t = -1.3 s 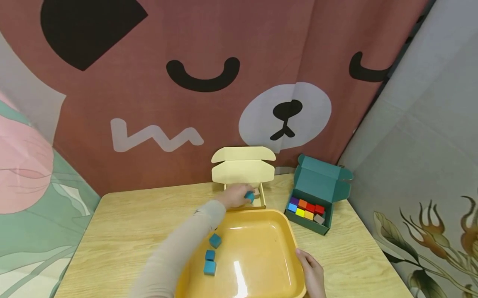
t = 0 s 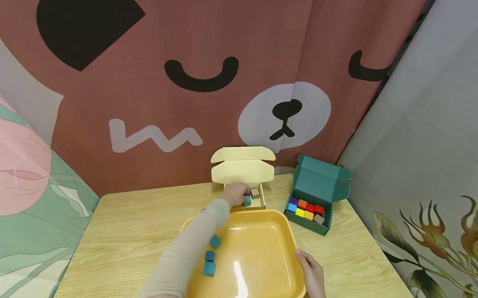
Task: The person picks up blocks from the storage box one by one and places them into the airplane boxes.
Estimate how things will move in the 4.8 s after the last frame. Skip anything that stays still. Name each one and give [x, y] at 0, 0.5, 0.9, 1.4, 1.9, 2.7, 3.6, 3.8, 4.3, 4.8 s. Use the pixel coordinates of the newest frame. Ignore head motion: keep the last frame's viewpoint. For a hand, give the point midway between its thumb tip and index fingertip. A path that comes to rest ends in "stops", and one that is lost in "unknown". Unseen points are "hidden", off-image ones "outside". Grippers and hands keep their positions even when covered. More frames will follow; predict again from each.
teal cube block: [215, 242] [215, 242] [215, 242] [215, 242] [215, 242] [216, 242] [227, 233] [238, 223] [254, 207] [258, 198]
left hand: [250, 198] [251, 195] [253, 197] [241, 216] [227, 239] [219, 244] [231, 230] [241, 220] [257, 207] [261, 197]

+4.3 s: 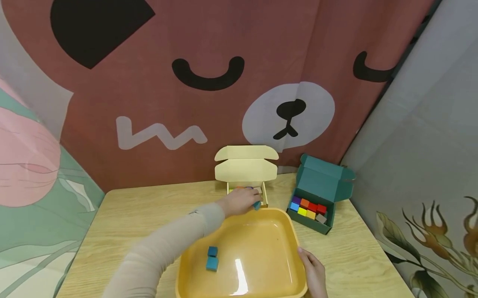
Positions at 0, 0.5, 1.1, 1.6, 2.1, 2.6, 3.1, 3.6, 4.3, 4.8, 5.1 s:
blue cube block: [213, 252] [213, 252] [213, 252] [213, 252] [213, 252] [213, 252] [213, 252] [214, 251] [224, 236] [238, 215] [240, 202]
left hand: [260, 205] [264, 196] [259, 196] [260, 188] [262, 201] [240, 223] [220, 239] [214, 251] [228, 238] [241, 216] [244, 204]

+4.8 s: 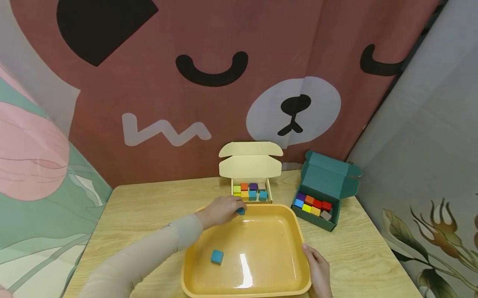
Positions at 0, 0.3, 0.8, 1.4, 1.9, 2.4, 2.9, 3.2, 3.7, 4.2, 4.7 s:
blue cube block: [241, 211] [244, 198] [242, 197] [241, 200] stops
teal cube block: [217, 257] [217, 257] [217, 257] [217, 257] [217, 257] [217, 257] [217, 257] [217, 257] [216, 258] [232, 243] [250, 220]
left hand: [245, 213] [248, 201] [247, 199] [245, 201] [242, 199] [240, 211] [229, 237] [227, 252] [222, 261] [237, 246] [255, 223]

